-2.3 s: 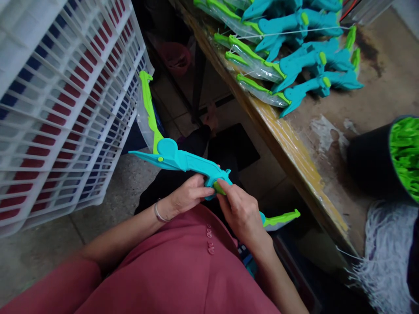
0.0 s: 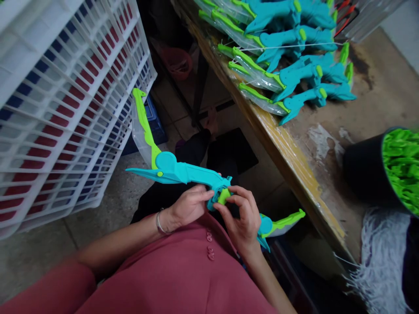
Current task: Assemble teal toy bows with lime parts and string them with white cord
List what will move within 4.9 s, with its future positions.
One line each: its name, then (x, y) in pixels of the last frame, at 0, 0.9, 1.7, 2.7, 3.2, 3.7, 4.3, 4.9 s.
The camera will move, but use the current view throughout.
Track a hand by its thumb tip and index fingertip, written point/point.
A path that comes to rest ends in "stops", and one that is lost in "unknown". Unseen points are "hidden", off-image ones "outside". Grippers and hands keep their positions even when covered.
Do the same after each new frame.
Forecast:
teal toy bow with lime limbs: (219, 188) (218, 188) (217, 196) (223, 195) (218, 183) (229, 184) (225, 188) (224, 191)
small lime plastic clip: (224, 195) (222, 198) (218, 207) (230, 192) hidden hidden hidden hidden
small lime plastic clip: hidden hidden hidden hidden hidden (414, 173) (230, 191) (228, 195)
left hand: (217, 191)/(223, 178) (221, 200)/(226, 191) (220, 214)/(221, 196) (227, 191)/(220, 178) (220, 180)/(215, 167) (225, 178)/(221, 183) (222, 187)/(221, 185) (226, 200)/(220, 199)
right hand: (217, 202)/(226, 201) (216, 205)/(223, 201) (218, 206)/(220, 189) (237, 194)/(233, 212) outside/(418, 187) outside/(418, 163) (237, 188)/(236, 193) (227, 194)/(233, 178)

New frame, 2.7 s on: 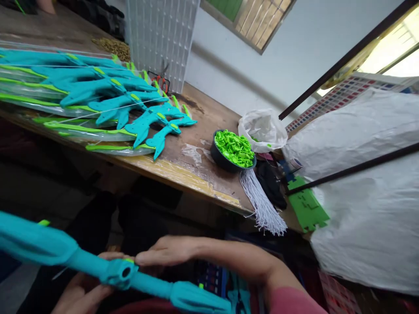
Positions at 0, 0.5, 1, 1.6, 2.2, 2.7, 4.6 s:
teal toy bow with lime limbs: (119, 274) (113, 261) (115, 258) (115, 265) (116, 270) (116, 270) outside
small lime plastic clip: hidden hidden (230, 152) (117, 267) (123, 270) (122, 270) outside
left hand: (119, 267)/(118, 251) (105, 261)/(107, 241) (101, 259)/(109, 263) (104, 271)/(112, 264) (121, 279)/(115, 285) (123, 275)/(115, 283) (138, 301)/(131, 283)
right hand: (127, 262)/(145, 278) (240, 154)/(239, 156) (227, 147)/(229, 146) (125, 255)/(126, 261) (119, 271)/(124, 243) (119, 269)/(125, 253) (215, 201)/(215, 198)

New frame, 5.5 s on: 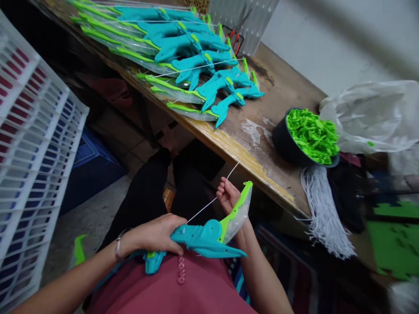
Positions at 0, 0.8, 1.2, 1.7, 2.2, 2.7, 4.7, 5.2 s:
teal toy bow with lime limbs: (155, 249) (153, 229) (153, 229) (153, 230) (152, 230) (152, 231) (173, 249) (75, 269)
white cord: (211, 202) (242, 214) (237, 214) (234, 212) (233, 212) (233, 212) (229, 198) (49, 265)
left hand: (181, 255)/(179, 241) (171, 222)/(177, 227) (170, 222)/(176, 226) (169, 222)/(175, 227) (170, 222)/(175, 227) (170, 222)/(175, 228) (27, 181)/(76, 184) outside/(64, 263)
right hand: (223, 181)/(222, 179) (262, 196)/(260, 195) (251, 201)/(247, 203) (247, 198)/(244, 201) (246, 199)/(243, 202) (246, 197)/(243, 201) (233, 196)/(234, 197) (81, 241)/(62, 261)

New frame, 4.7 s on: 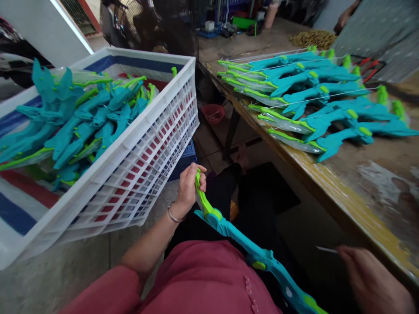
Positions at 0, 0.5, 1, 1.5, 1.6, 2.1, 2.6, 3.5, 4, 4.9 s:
teal toy bow with lime limbs: (262, 259) (225, 224) (244, 232) (278, 249) (279, 249) (268, 247) (261, 248) (261, 249) stops
white cord: (329, 250) (215, 213) (217, 217) (292, 248) (293, 245) (258, 209) (296, 229) (292, 230) (293, 230) (289, 225)
left hand: (195, 161)/(203, 170) (206, 205)/(212, 216) (207, 207)/(209, 219) (208, 187)/(226, 198) (208, 189)/(227, 198) (223, 198)/(234, 187) (222, 198)/(226, 204) (226, 198)/(222, 209) (225, 197)/(224, 210) (226, 192)/(225, 203)
right hand: (339, 251)/(337, 255) (230, 209)/(220, 215) (232, 217)/(220, 214) (231, 213)/(221, 199) (230, 214)/(223, 198) (263, 207)/(258, 207) (234, 204)/(230, 211) (232, 208)/(228, 217) (235, 204)/(228, 207) (228, 204)/(226, 197)

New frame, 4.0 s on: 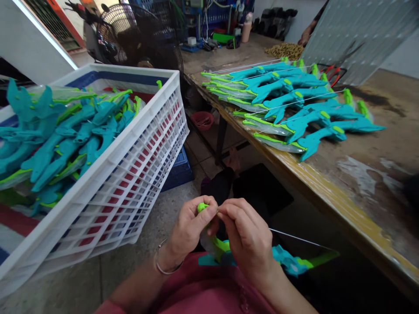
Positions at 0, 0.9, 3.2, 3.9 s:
teal toy bow with lime limbs: (252, 256) (250, 256) (315, 105) (325, 105)
left hand: (215, 205)/(215, 219) (215, 200)/(215, 211) (238, 88)/(240, 93) (272, 135)/(281, 113)
right hand: (224, 211)/(217, 216) (217, 212)/(215, 206) (297, 205)/(295, 194) (294, 150)/(302, 131)

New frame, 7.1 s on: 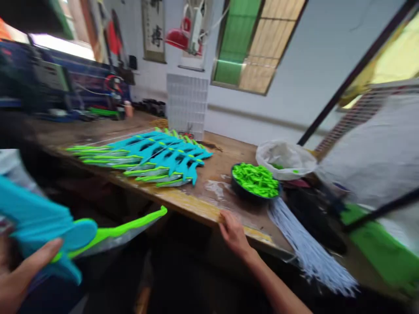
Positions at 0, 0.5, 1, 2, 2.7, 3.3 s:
teal toy bow with lime limbs: hidden (112, 237) (101, 234) (125, 261) (134, 278) (128, 281)
small lime plastic clip: hidden hidden (243, 170) (126, 253) (138, 273) (130, 283)
right hand: (222, 221)/(221, 214) (241, 171)/(244, 173) (241, 167)/(243, 175) (143, 268)/(130, 267) (157, 294)/(141, 288) (148, 290)/(126, 292)

